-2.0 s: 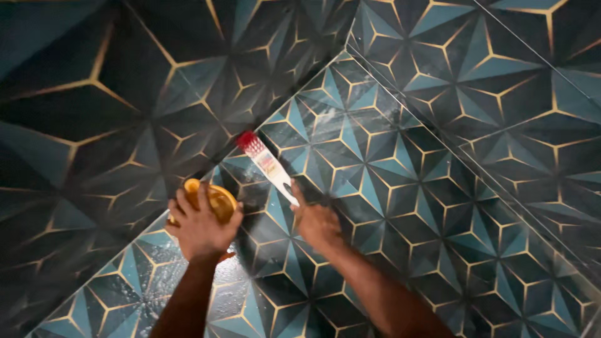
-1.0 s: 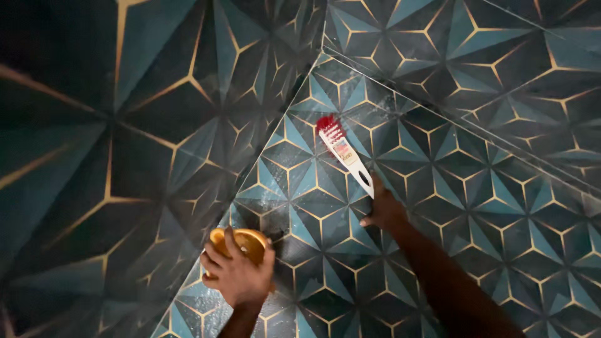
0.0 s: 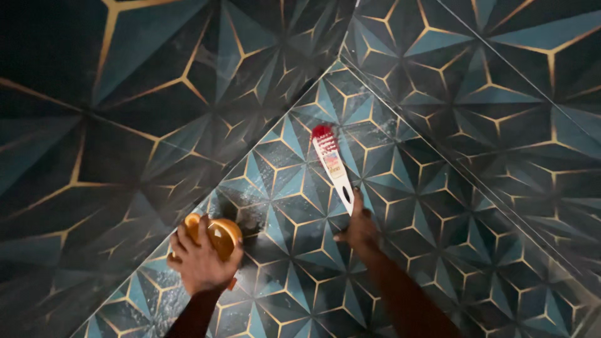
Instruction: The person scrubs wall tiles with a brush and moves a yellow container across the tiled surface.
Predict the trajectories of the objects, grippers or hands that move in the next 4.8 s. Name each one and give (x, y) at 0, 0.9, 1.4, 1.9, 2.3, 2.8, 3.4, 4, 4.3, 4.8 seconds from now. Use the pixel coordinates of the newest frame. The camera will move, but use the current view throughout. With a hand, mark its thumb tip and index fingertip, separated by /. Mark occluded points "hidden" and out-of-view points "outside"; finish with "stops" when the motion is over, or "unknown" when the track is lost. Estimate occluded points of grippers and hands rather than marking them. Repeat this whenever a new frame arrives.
white scrub brush with red bristles: (346, 192) (346, 198) (317, 188) (318, 203) (299, 222) (392, 201) (343, 196) (289, 218) (324, 170) (281, 207)
right hand: (338, 240)/(361, 190) (337, 247)/(359, 198) (318, 198)/(328, 178) (322, 216)/(330, 194) (304, 241)/(310, 216) (388, 210)/(401, 192) (344, 212)/(354, 188) (297, 233)/(300, 207) (325, 181)/(334, 160) (277, 222)/(293, 195)

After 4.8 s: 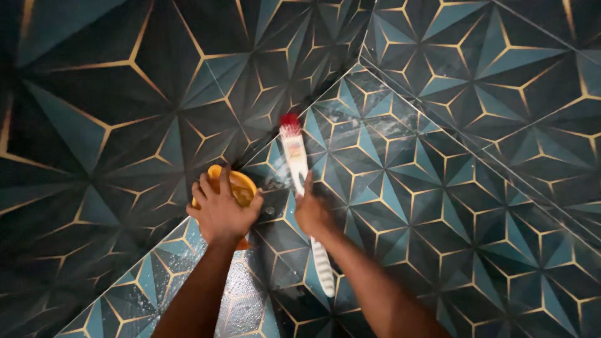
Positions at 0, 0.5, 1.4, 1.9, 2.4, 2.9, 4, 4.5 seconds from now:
white scrub brush with red bristles: (301, 183) (363, 145) (355, 135) (384, 144) (348, 178) (419, 142) (384, 109) (338, 169)
right hand: (297, 197)/(313, 172) (362, 158)/(383, 137) (355, 154)/(364, 133) (383, 164)/(395, 137) (353, 201)/(360, 168) (420, 166)/(430, 139) (390, 133)/(394, 103) (342, 194)/(346, 159)

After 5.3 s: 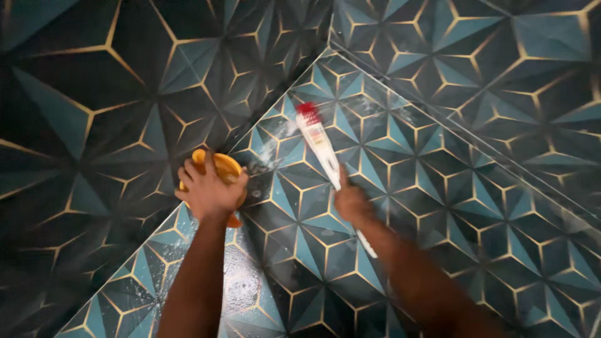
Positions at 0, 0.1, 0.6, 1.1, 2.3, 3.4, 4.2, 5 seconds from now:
white scrub brush with red bristles: (332, 169) (322, 177) (400, 161) (359, 181) (387, 151) (346, 145) (276, 212) (328, 233)
yellow plastic mug: (216, 177) (216, 181) (236, 199) (234, 197) (234, 196) (234, 193) (199, 223) (214, 201)
left hand: (246, 172)/(207, 149) (247, 174)/(208, 150) (267, 202)/(233, 170) (266, 199)/(232, 172) (265, 197)/(231, 172) (266, 195)/(232, 170) (234, 217)/(191, 199) (245, 197)/(208, 174)
right hand: (333, 193)/(344, 163) (328, 200)/(338, 170) (402, 185)/(412, 159) (367, 196)/(367, 177) (392, 166)/(396, 148) (349, 157)/(357, 140) (292, 226)/(286, 203) (344, 249)/(339, 224)

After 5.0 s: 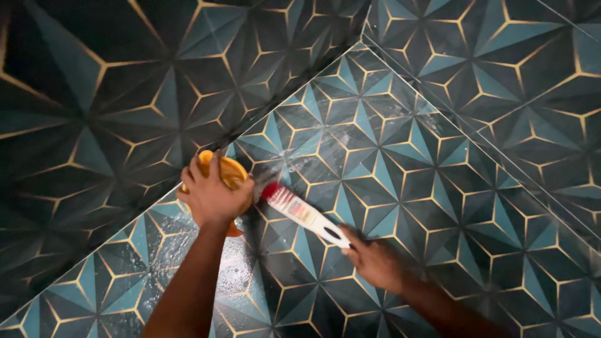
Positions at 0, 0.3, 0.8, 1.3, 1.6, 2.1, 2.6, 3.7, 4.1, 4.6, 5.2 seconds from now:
white scrub brush with red bristles: (331, 232) (376, 190) (313, 223) (391, 163) (316, 178) (381, 145) (295, 171) (342, 112) (283, 177) (357, 119) (317, 154)
left hand: (251, 181)/(217, 151) (250, 176)/(217, 148) (252, 173)/(217, 145) (249, 172)/(216, 146) stops
right hand: (346, 252)/(344, 225) (380, 212)/(384, 191) (321, 242)/(320, 214) (389, 176)/(400, 161) (321, 193)/(329, 173) (376, 157)/(389, 141) (303, 191)/(310, 169) (335, 121)/(346, 117) (286, 196)/(296, 189) (354, 128)/(365, 127) (317, 171)/(328, 155)

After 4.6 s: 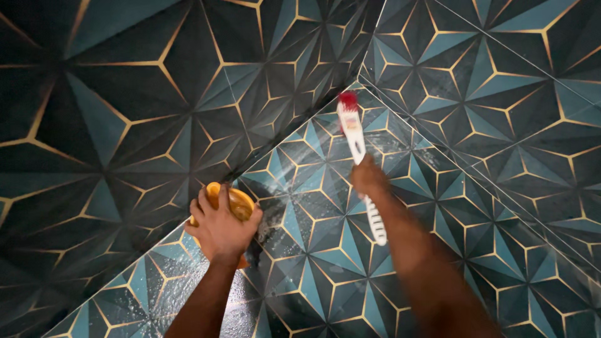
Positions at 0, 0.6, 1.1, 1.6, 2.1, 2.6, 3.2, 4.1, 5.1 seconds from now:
white scrub brush with red bristles: (359, 155) (322, 190) (371, 172) (352, 175) (350, 187) (355, 190) (372, 147) (446, 188) (342, 170)
right hand: (356, 164)/(366, 163) (322, 207)/(332, 191) (371, 188)/(383, 172) (350, 189)/(362, 174) (351, 209)/(349, 195) (367, 218)/(363, 188) (375, 165)/(380, 152) (451, 213)/(460, 196) (347, 193)/(351, 169)

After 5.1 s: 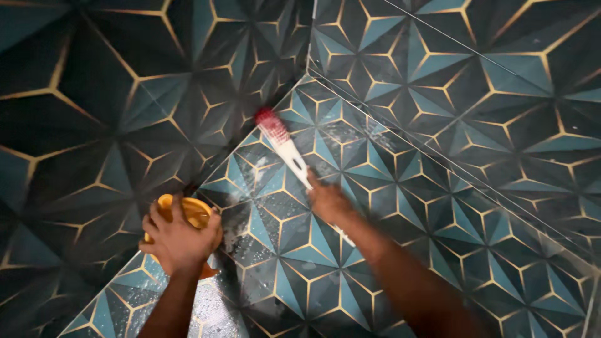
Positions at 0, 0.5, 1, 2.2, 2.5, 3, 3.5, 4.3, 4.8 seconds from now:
white scrub brush with red bristles: (300, 169) (378, 169) (300, 215) (380, 205) (367, 198) (330, 194) (341, 179) (335, 155) (277, 210)
yellow plastic mug: (184, 224) (185, 226) (193, 232) (223, 250) (227, 247) (228, 247) (229, 242) stops
left hand: (217, 216)/(177, 196) (218, 216)/(177, 195) (231, 225)/(182, 194) (261, 256)/(219, 215) (264, 253)/(227, 215) (264, 244)/(227, 216) stops
right hand: (308, 191)/(309, 166) (374, 190)/(384, 170) (309, 243)/(313, 217) (382, 223)/(382, 214) (372, 209)/(372, 195) (342, 212)/(342, 189) (344, 190)/(347, 170) (340, 167)/(345, 150) (292, 221)/(286, 196)

